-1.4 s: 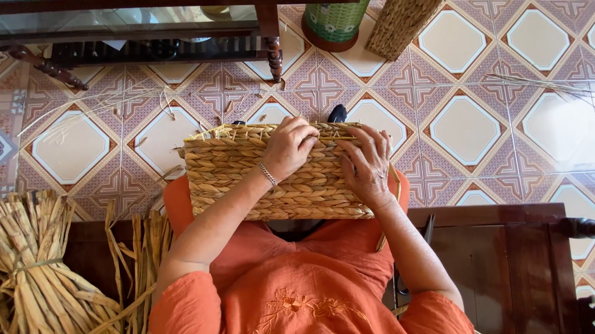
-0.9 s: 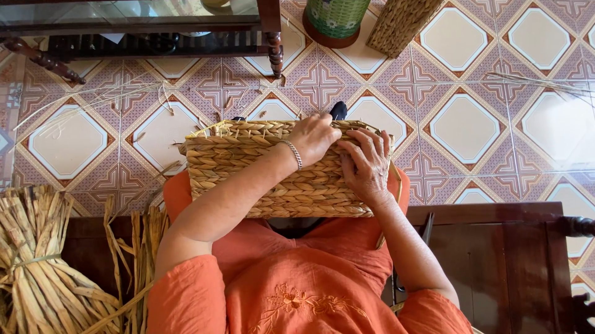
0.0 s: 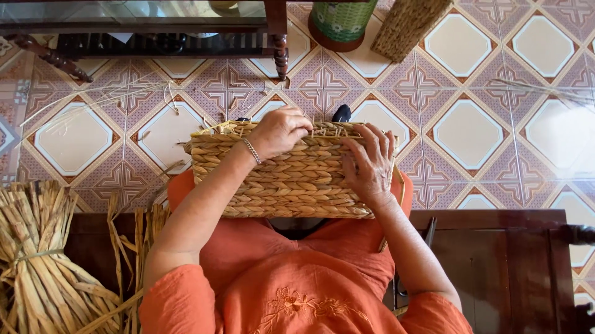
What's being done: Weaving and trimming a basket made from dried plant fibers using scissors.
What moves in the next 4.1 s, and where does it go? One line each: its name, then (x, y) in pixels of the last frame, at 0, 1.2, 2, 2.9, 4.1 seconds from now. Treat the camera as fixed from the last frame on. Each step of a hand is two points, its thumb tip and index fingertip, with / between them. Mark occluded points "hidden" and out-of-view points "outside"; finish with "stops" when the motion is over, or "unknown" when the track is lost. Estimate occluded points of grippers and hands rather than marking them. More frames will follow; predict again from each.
rectangular woven fiber basket: (292, 171) (293, 170) (297, 162) (296, 165) (311, 168)
left hand: (308, 131)/(310, 131) (285, 132)/(288, 131) (262, 144)/(273, 132) (238, 133)/(241, 127) (249, 155)/(249, 133)
right hand: (347, 156)/(345, 139) (312, 148)/(306, 135) (290, 144)/(283, 135) (270, 143)/(256, 131) (274, 143)/(260, 132)

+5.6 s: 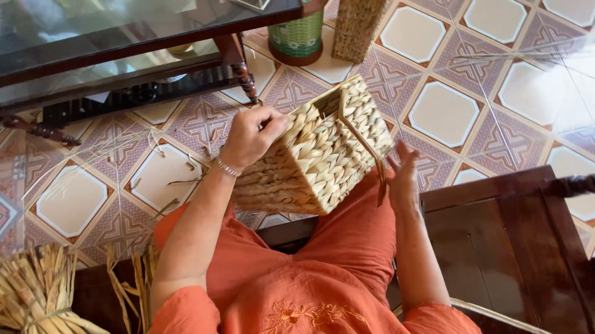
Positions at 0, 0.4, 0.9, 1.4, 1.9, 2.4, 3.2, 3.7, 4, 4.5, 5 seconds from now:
rectangular woven fiber basket: (311, 151) (297, 159) (291, 164) (297, 166) (293, 166) (292, 166) (295, 162) (295, 162) (295, 162) (291, 159) (293, 154)
dried plant fiber strand: (370, 150) (370, 150) (370, 150) (308, 198) (262, 148) (253, 164) (299, 164) (303, 167) (313, 165) (347, 182) (330, 198)
left hand: (286, 122)/(283, 131) (239, 188)/(239, 181) (245, 204)/(245, 185) (293, 170)/(296, 157) (269, 149)/(278, 153) (287, 154)/(284, 142) (285, 154)/(289, 143) (278, 162)/(280, 154) (282, 155)/(283, 147) (294, 159)/(291, 158) (311, 174)/(316, 175)
right hand: (416, 154)/(402, 141) (343, 167)/(365, 140) (342, 176)/(361, 149) (344, 173)/(375, 141) (291, 143)/(310, 111) (304, 139)/(319, 113) (290, 174)/(293, 173) (295, 165)/(295, 170) (294, 184)/(294, 182) (364, 216)/(361, 220) (333, 187)/(332, 181)

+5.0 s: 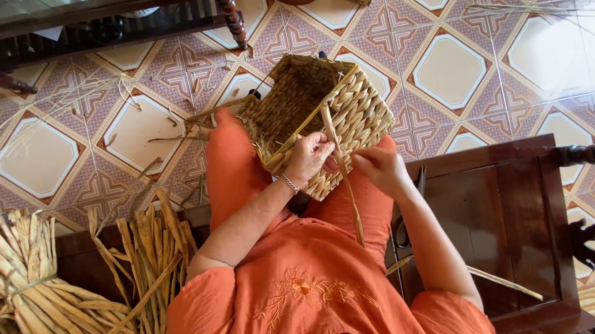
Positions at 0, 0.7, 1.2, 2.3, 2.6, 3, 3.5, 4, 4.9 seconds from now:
rectangular woven fiber basket: (318, 124) (318, 124) (318, 124) (318, 124) (318, 124) (318, 133) stops
dried plant fiber strand: (342, 169) (340, 165) (339, 163) (302, 163) (286, 183) (302, 196) (283, 85) (318, 131) (333, 144)
left hand: (332, 144)/(335, 146) (331, 150)/(335, 154) (334, 150)/(333, 152) (300, 178)/(304, 187) (288, 191)/(294, 197) (305, 191)/(319, 210) (294, 113)/(311, 82) (318, 129)/(318, 134) (318, 131)/(318, 127)
right hand: (356, 160)/(355, 154) (339, 155)/(341, 153) (338, 149)/(338, 152) (388, 127)/(385, 125) (399, 140)/(403, 128) (323, 127)/(324, 112) (314, 118)/(321, 109) (334, 138)/(334, 134) (332, 160)/(339, 172)

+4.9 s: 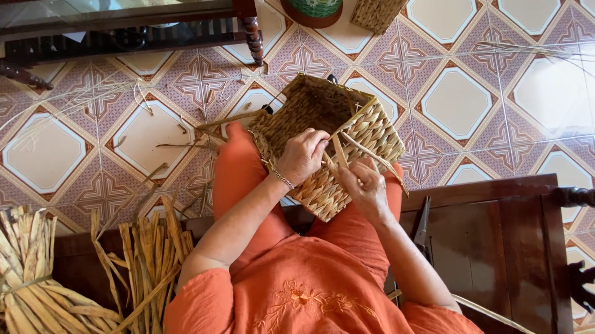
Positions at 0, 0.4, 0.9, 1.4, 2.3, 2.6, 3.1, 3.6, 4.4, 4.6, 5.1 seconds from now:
rectangular woven fiber basket: (327, 145) (325, 143) (324, 142) (326, 143) (324, 140) (322, 139) (326, 138) (324, 136) (326, 133) stops
dried plant fiber strand: (339, 156) (313, 208) (323, 145) (294, 135) (298, 203) (271, 114) (321, 147) (332, 153) (329, 144) (330, 140) (333, 121)
left hand: (326, 142)/(326, 138) (334, 152)/(328, 137) (304, 156)/(295, 155) (341, 131)/(330, 133) (319, 150)/(317, 141) (311, 142)/(312, 143) (315, 155)/(310, 150) (325, 148)/(320, 146) (333, 143)/(314, 129) (324, 133)/(327, 126) (333, 153)/(325, 144)
right hand: (338, 171)/(344, 183) (328, 209)/(325, 216) (323, 152)/(318, 154) (329, 160)/(333, 161) (292, 223)/(306, 223) (328, 148)/(326, 138) (323, 154)/(330, 152) (326, 176)/(343, 183) (340, 145)/(337, 131) (341, 147)/(335, 141) (342, 143)/(347, 143)

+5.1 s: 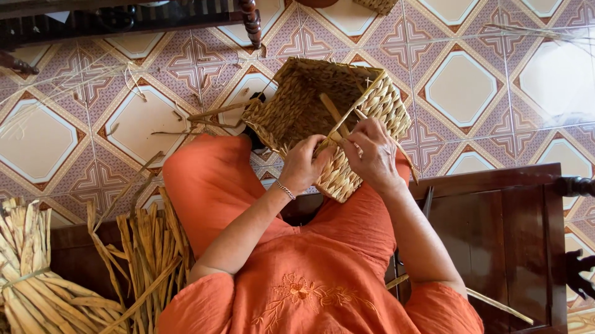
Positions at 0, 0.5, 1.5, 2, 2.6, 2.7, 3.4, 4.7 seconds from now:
dried plant fiber strand: (335, 117) (337, 151) (327, 136) (335, 118) (333, 151) (331, 152) (284, 159) (286, 116)
left hand: (334, 150)/(326, 140) (331, 146)/(323, 148) (327, 135)/(325, 133) (328, 137)/(325, 114) (332, 146)/(324, 140) (333, 146)/(326, 132) (313, 131)/(317, 134) (282, 101)/(233, 71)
right hand: (344, 141)/(349, 141) (338, 162)/(348, 172) (349, 137)/(351, 122) (342, 142)/(342, 138) (337, 158)/(347, 176) (330, 163)/(337, 179) (349, 137)/(351, 138) (320, 144)/(329, 139)

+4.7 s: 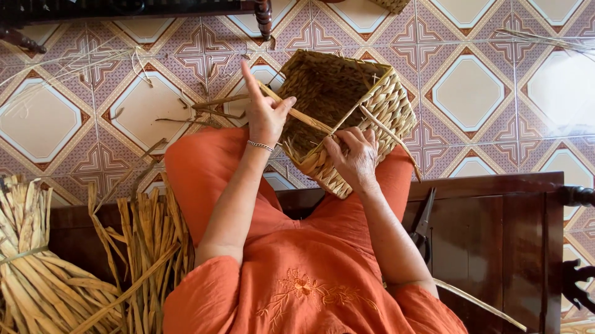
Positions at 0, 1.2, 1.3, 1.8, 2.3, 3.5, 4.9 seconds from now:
dried plant fiber strand: (294, 111) (317, 119) (319, 118) (322, 119) (321, 122) (334, 175) (295, 118)
left hand: (291, 96)/(243, 62) (323, 137)/(324, 124) (325, 139)/(325, 127) (324, 136)/(330, 128) (326, 138)/(331, 130) (321, 145)/(317, 142) (294, 123)/(290, 101)
right hand: (327, 141)/(336, 136) (335, 145)/(348, 133) (335, 145)/(348, 139) (334, 145)/(337, 140) (331, 146)/(334, 140) (329, 169)/(329, 180) (335, 159)/(318, 147)

